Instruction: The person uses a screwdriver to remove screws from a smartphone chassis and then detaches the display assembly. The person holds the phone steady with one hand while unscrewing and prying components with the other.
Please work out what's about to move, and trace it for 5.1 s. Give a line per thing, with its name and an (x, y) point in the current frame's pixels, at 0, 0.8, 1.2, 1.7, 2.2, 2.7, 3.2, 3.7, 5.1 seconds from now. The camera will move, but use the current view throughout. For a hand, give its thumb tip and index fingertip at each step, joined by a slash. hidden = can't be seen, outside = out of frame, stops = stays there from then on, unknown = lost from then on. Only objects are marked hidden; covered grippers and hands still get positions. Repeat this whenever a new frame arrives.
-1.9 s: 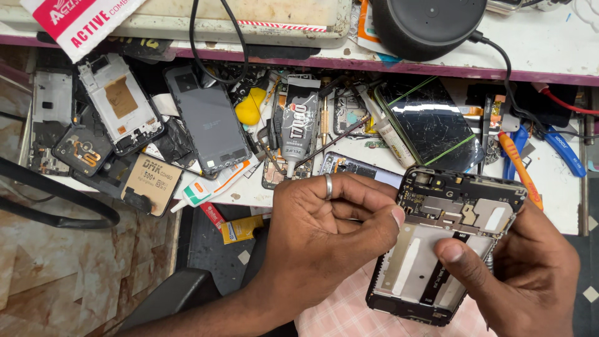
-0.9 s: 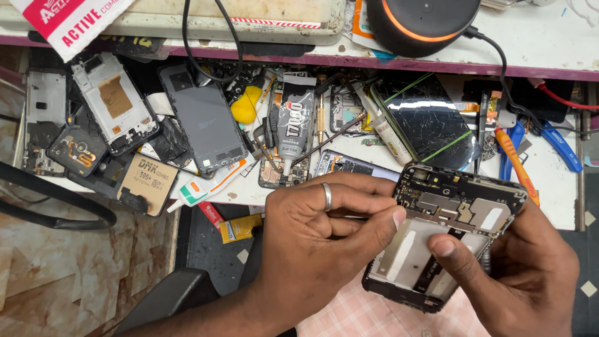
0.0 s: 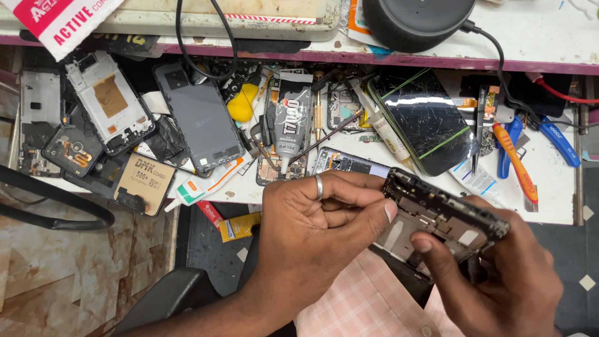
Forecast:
opened smartphone chassis: (436, 231) (428, 234) (430, 231) (422, 228) (401, 231) (404, 232) (401, 229) (415, 234) (420, 226)
silver screwdriver: hidden (472, 249) (474, 252) (454, 273) (428, 279) (437, 273) (446, 266) (455, 260) (545, 236)
left hand: (386, 210)/(386, 202) (383, 212)/(385, 200) (385, 209)/(386, 198) (381, 205)/(382, 189) (374, 207)/(374, 195) (370, 211)/(372, 200) (375, 206)/(378, 197) (372, 204)/(373, 193) (381, 204)/(384, 200)
right hand: (421, 234)/(458, 201) (430, 234)/(440, 196) (428, 233)/(443, 194) (409, 230)/(448, 210) (384, 243)/(416, 224) (392, 233)/(426, 211) (388, 231)/(419, 224) (411, 227)/(434, 196) (571, 169)/(557, 165)

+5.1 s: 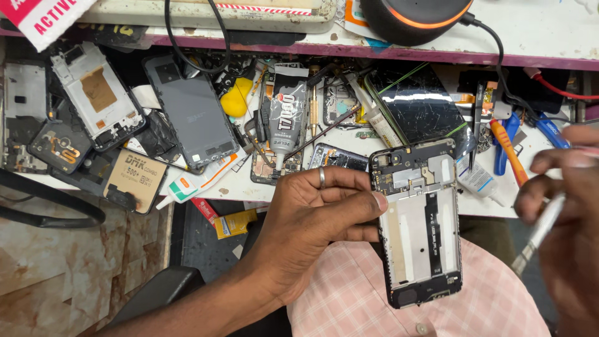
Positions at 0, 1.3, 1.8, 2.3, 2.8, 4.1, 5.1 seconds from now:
opened smartphone chassis: (417, 223) (444, 243) (445, 238) (445, 232) (445, 229) (429, 234) (428, 231)
silver screwdriver: (540, 232) (572, 253) (503, 229) (507, 221) (506, 225) (488, 223) (487, 224)
left hand: (378, 200)/(381, 196) (397, 222)/(399, 209) (391, 206)/(391, 197) (380, 200)/(378, 195) (372, 205)/(374, 200) (383, 206)/(370, 189) (382, 203)/(374, 184)
right hand: (566, 165)/(553, 161) (584, 168)/(552, 163) (459, 208)/(475, 189) (467, 201)/(475, 181) (460, 202)/(478, 190) (446, 205)/(457, 185) (443, 203)/(462, 188)

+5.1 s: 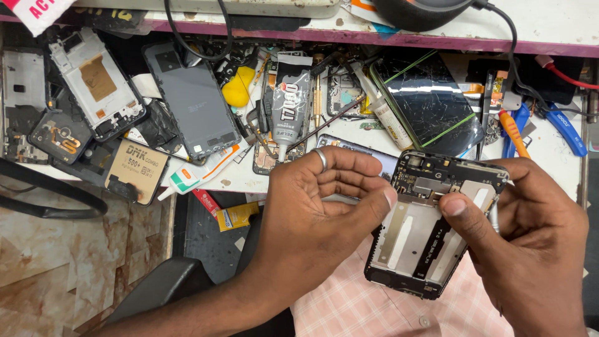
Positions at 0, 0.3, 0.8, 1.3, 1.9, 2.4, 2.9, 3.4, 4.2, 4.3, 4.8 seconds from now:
opened smartphone chassis: (433, 226) (435, 225) (432, 225) (423, 227) (411, 221) (413, 218) (419, 219) (421, 217) stops
silver screwdriver: (494, 219) (494, 218) (490, 219) (480, 223) (462, 240) (463, 237) (469, 241) stops
left hand: (386, 197)/(379, 177) (385, 191)/(381, 174) (382, 196)/(377, 173) (379, 193)/(369, 186) (372, 186)/(360, 181) (376, 186)/(360, 175) (386, 195)/(373, 183) (385, 197)/(376, 186) (380, 192)/(373, 169) stops
right hand: (449, 197)/(468, 182) (449, 194)/(464, 178) (445, 195)/(459, 179) (436, 201)/(458, 183) (427, 203)/(461, 190) (431, 203)/(457, 188) (438, 207)/(466, 199) (437, 209)/(474, 201) (437, 210)/(473, 202) (434, 206)/(471, 202) (437, 209)/(471, 207)

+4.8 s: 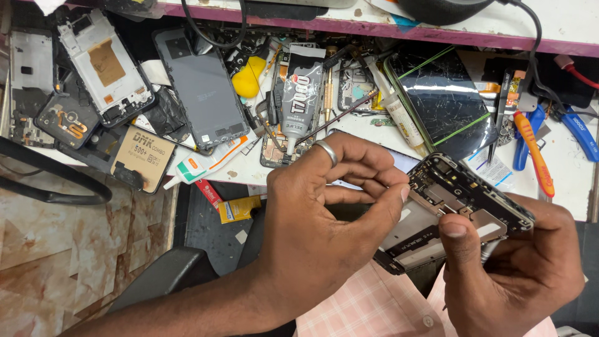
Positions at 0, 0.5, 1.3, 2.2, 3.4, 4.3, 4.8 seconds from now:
silver screwdriver: (488, 251) (486, 256) (483, 260) (480, 267) (485, 262) (485, 257) (478, 273)
left hand: (400, 191)/(389, 169) (401, 191)/(386, 175) (401, 190)/(391, 172) (400, 199)/(391, 185) (398, 193)/(388, 162) (401, 186)/(389, 160) (395, 199)/(383, 169)
right hand: (455, 213)/(491, 213) (452, 213)/(494, 211) (448, 217)/(496, 213) (446, 225)/(502, 221) (451, 225)/(502, 222) (447, 218)/(489, 215) (442, 229)/(499, 221)

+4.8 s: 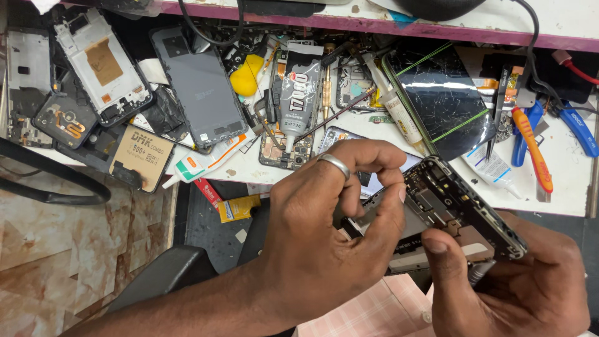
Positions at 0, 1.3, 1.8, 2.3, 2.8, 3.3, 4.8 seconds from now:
opened smartphone chassis: (432, 217) (441, 222) (437, 227) (475, 222) (419, 184) (382, 192) (427, 202)
silver screwdriver: (478, 271) (481, 272) (498, 239) (531, 221) (598, 217) outside (568, 155)
left hand: (394, 199)/(381, 169) (399, 210)/(385, 148) (402, 182)/(390, 137) (477, 200)/(468, 183) (396, 110)/(399, 114) (364, 127)/(367, 132) (417, 139)/(417, 159)
right hand: (442, 227)/(499, 219) (445, 226)/(498, 219) (467, 207)/(481, 193) (506, 199)/(508, 182) outside outside (461, 221)/(459, 196)

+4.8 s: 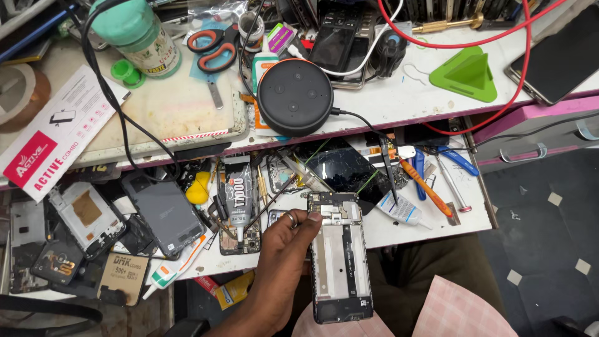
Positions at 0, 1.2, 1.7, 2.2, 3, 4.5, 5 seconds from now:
opened smartphone chassis: (339, 257) (198, 217) (210, 225) (241, 236) (277, 253) (295, 272) (292, 275)
gray phone back cover: (281, 220) (291, 254) (301, 242) (343, 211) (381, 248) (364, 260) (367, 263)
left hand: (316, 217)/(325, 229) (145, 207)/(169, 197) (159, 209)/(185, 202) (195, 212)/(227, 207) (268, 240)/(268, 215) (282, 256)/(283, 221) (286, 259)/(284, 219)
right hand: (353, 265)/(353, 247) (330, 284)/(316, 260) (349, 265)/(341, 251) (392, 237)/(392, 224) (433, 223)/(332, 260) (421, 246)/(360, 248) (401, 252)/(355, 251)

